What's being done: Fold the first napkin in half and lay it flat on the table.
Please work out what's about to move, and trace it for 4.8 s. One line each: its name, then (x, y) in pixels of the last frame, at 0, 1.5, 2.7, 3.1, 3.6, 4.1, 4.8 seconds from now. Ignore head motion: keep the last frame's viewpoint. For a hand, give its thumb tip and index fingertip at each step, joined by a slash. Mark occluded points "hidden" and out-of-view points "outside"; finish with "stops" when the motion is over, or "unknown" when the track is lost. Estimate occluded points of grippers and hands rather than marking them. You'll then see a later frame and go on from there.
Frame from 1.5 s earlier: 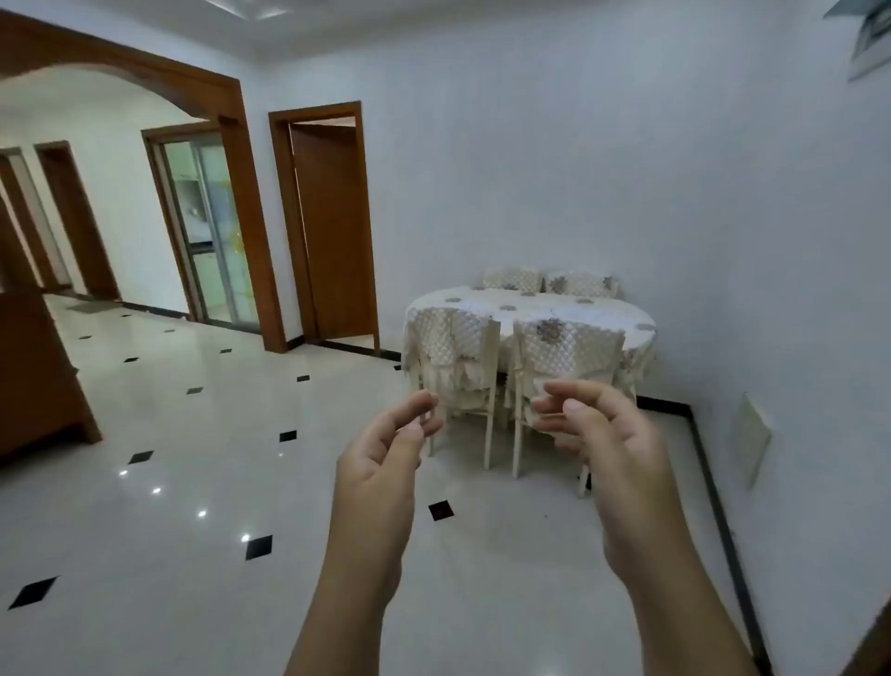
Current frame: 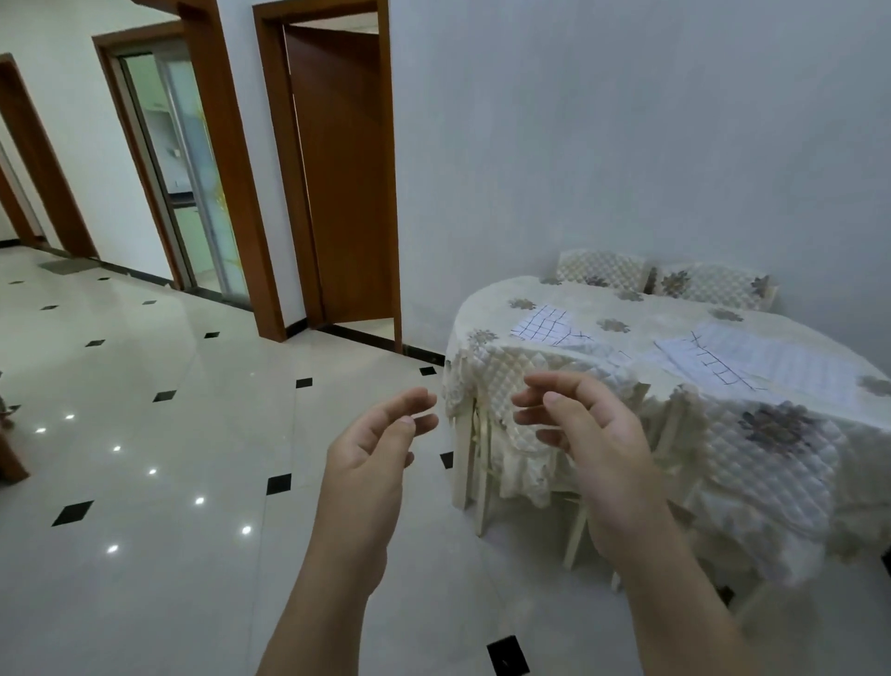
left hand: (403, 412)/(437, 386) (430, 228)/(438, 221) (512, 271)/(515, 266) (526, 272)/(530, 271) (556, 307)/(566, 312) (556, 325)/(568, 326) (555, 326)/(567, 327)
right hand: (540, 394)/(519, 380) (456, 230)/(450, 225) (530, 273)/(529, 269) (535, 280)/(536, 280) (558, 313)/(556, 318) (556, 331)/(566, 335) (556, 321)/(557, 317)

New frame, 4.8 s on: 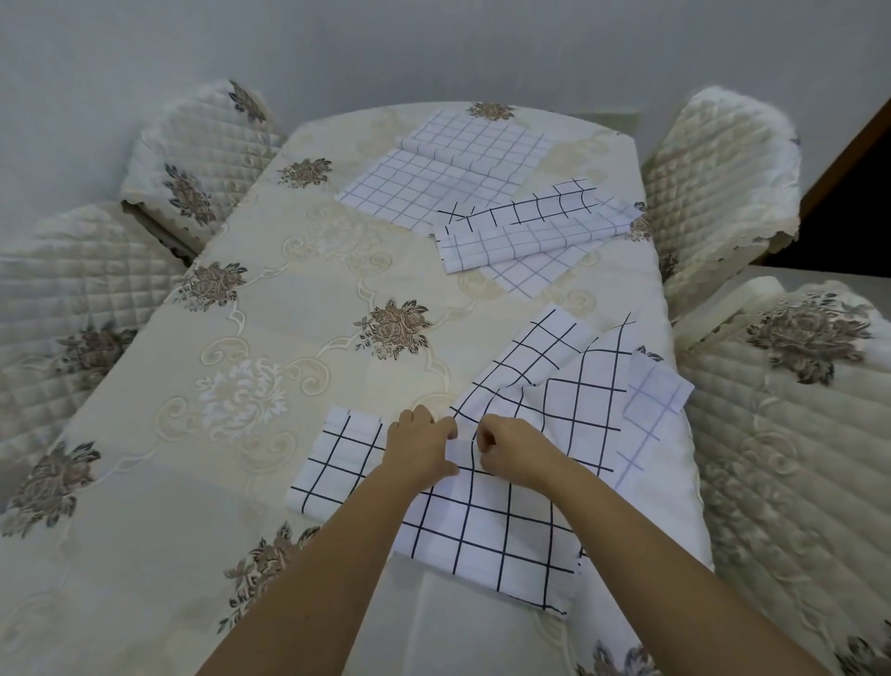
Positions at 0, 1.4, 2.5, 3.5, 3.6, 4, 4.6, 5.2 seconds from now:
white napkin with black grid: (445, 502) (81, 476) outside outside outside (216, 631) (262, 610) (251, 608)
left hand: (459, 460)/(450, 427) outside outside outside outside (94, 525)/(130, 508) (210, 618)/(205, 554) (227, 644)/(217, 587)
right hand: (490, 452)/(481, 448) (213, 230)/(250, 245) outside (208, 495)/(163, 551) (212, 496)/(203, 521) (315, 475)/(320, 480) (334, 569)/(321, 511) (246, 641)/(274, 585)

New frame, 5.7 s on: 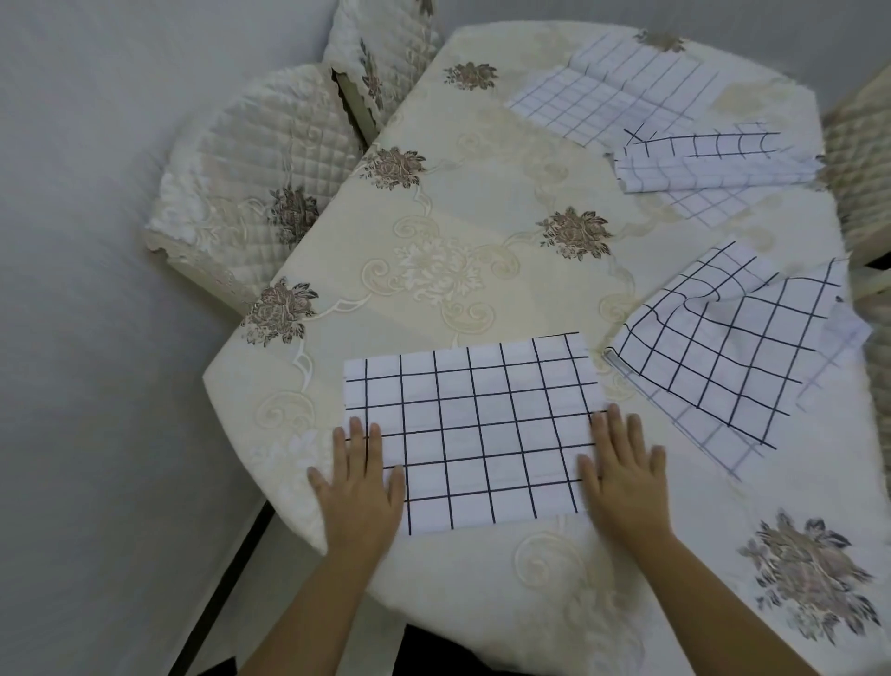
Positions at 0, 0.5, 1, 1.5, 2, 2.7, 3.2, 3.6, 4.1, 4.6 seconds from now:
white napkin with black grid: (476, 432) (476, 432) (476, 432) (476, 432) (476, 432) (476, 432) (476, 432) (476, 432) (481, 431) (470, 391)
left hand: (392, 454)/(372, 436) (469, 470)/(465, 427) (385, 464)/(366, 442) (400, 442)/(391, 412) (458, 413)/(451, 391) (378, 397)/(354, 377) (397, 470)/(385, 437) (480, 513)/(471, 458) (462, 510)/(472, 458) (417, 469)/(413, 451)
right hand: (583, 449)/(600, 413) (486, 474)/(485, 432) (584, 450)/(596, 410) (522, 426)/(526, 391) (469, 404)/(468, 377) (528, 387)/(540, 360) (559, 442)/(562, 402) (536, 511)/(508, 457) (531, 565)/(497, 494) (496, 413)/(487, 405)

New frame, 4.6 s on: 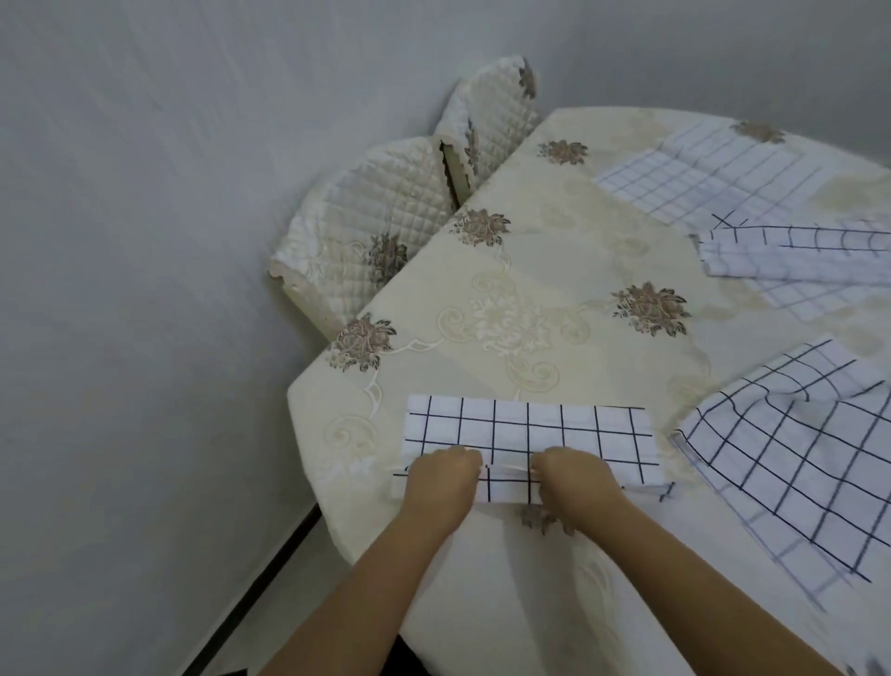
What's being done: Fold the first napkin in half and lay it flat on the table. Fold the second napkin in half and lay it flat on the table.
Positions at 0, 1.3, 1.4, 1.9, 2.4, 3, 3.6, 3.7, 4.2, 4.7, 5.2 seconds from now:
white napkin with black grid: (526, 449) (452, 318) (464, 327) (485, 330) (481, 338) stops
white napkin with black grid: (800, 453) (800, 453) (800, 453) (800, 453) (800, 453) (800, 453) (800, 453) (800, 453) (787, 456) (815, 446) (753, 506)
left hand: (465, 516)/(464, 497) (464, 373)/(474, 357) (478, 380)/(487, 355) (493, 414)/(504, 401) (472, 376)/(482, 333) (419, 363)/(414, 342) (563, 516)/(576, 474) (585, 530)/(591, 482) (680, 527)/(688, 511) (726, 502)/(717, 430) (847, 373)/(878, 301)
right hand: (550, 475)/(542, 466) (523, 313)/(518, 316) (542, 315)/(534, 311) (556, 333)/(554, 338) (473, 358)/(483, 339) (547, 426)/(556, 409) (665, 565)/(679, 526) (698, 560)/(693, 534) (839, 531)/(878, 554) (838, 466)/(841, 475) outside

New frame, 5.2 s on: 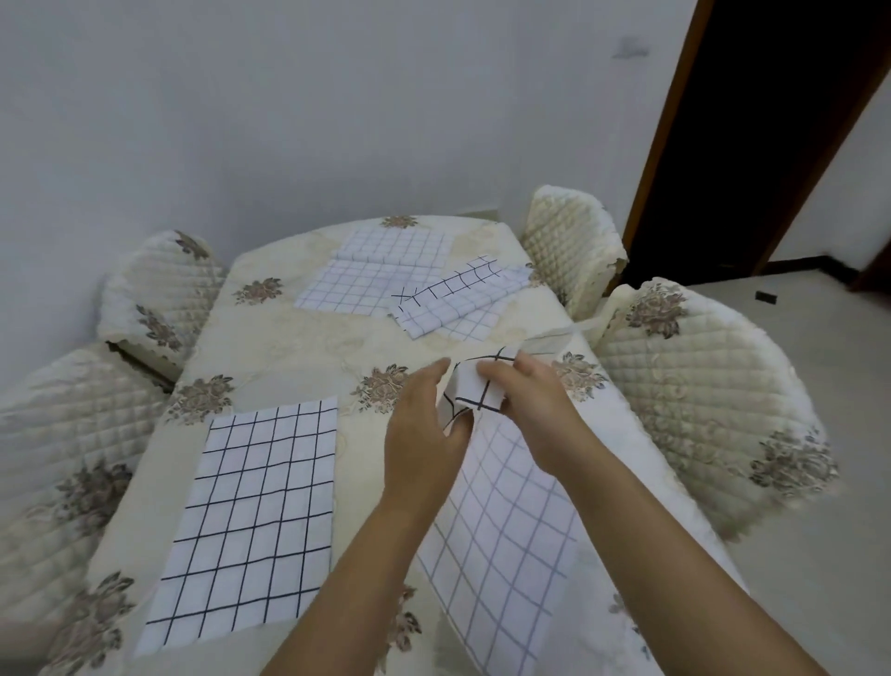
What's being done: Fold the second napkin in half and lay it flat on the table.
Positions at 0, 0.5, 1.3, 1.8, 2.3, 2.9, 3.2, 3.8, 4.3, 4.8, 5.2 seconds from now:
white napkin with black grid: (504, 509) (408, 434) (275, 397) (354, 383) (404, 414) (460, 429) (462, 458) (454, 524) stops
left hand: (463, 405)/(448, 354) (298, 271)/(311, 298) outside outside (180, 259)/(194, 264) (264, 321)/(257, 340) (312, 381)/(313, 394) (321, 549)/(335, 549) (356, 539)/(352, 508) (425, 461)/(425, 434) (397, 471)/(386, 460)
right hand: (473, 363)/(465, 365) (415, 269)/(429, 205) (388, 150)/(402, 163) (450, 136)/(483, 152) (500, 124)/(520, 136) (475, 230)/(476, 235) (494, 305)/(494, 310) (516, 509)/(512, 512) (500, 503)/(501, 501) (452, 473)/(450, 465) (486, 455)/(490, 430)

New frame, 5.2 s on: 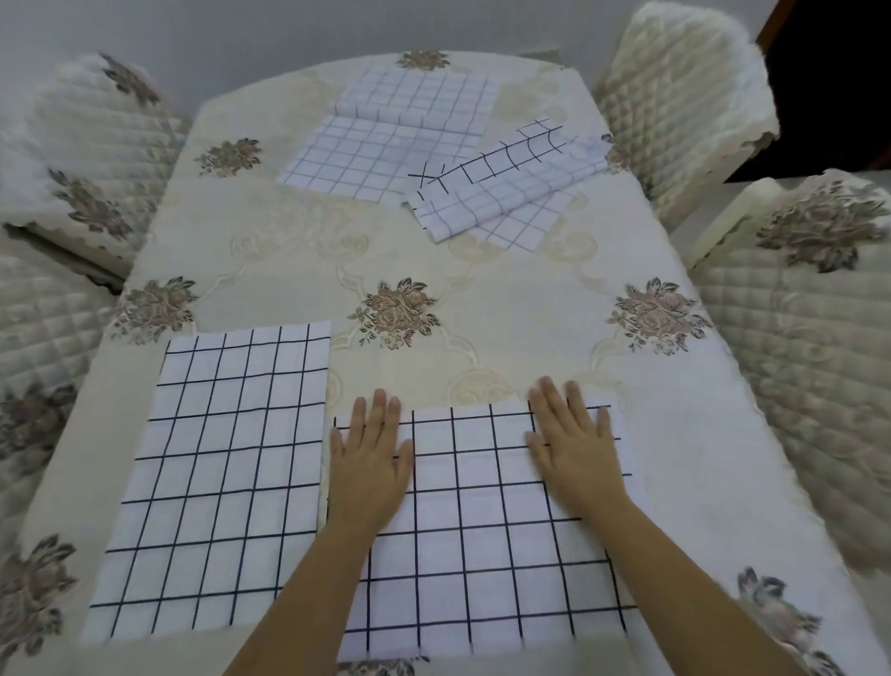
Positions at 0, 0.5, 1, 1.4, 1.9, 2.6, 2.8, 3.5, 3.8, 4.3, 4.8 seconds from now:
white napkin with black grid: (484, 523) (484, 523) (484, 523) (484, 523) (484, 523) (484, 523) (484, 523) (485, 525) (501, 530) (831, 471) (656, 439)
left hand: (406, 436)/(392, 411) (470, 480)/(454, 443) (430, 501)/(421, 467) (430, 539)/(421, 496) (467, 566)/(454, 525) (408, 545)/(412, 527) (419, 458)/(422, 441) (426, 425)/(427, 403) (449, 408)/(456, 396) (685, 291)/(685, 285) (542, 411)/(545, 385)
right hand: (529, 427)/(536, 386) (474, 452)/(477, 419) (586, 461)/(595, 424) (533, 533)/(526, 487) (506, 588)/(503, 532) (570, 530)/(563, 504) (531, 455)/(535, 422) (524, 434)/(539, 392) (550, 419)/(557, 423) (873, 317)/(848, 309) (592, 488)/(565, 458)

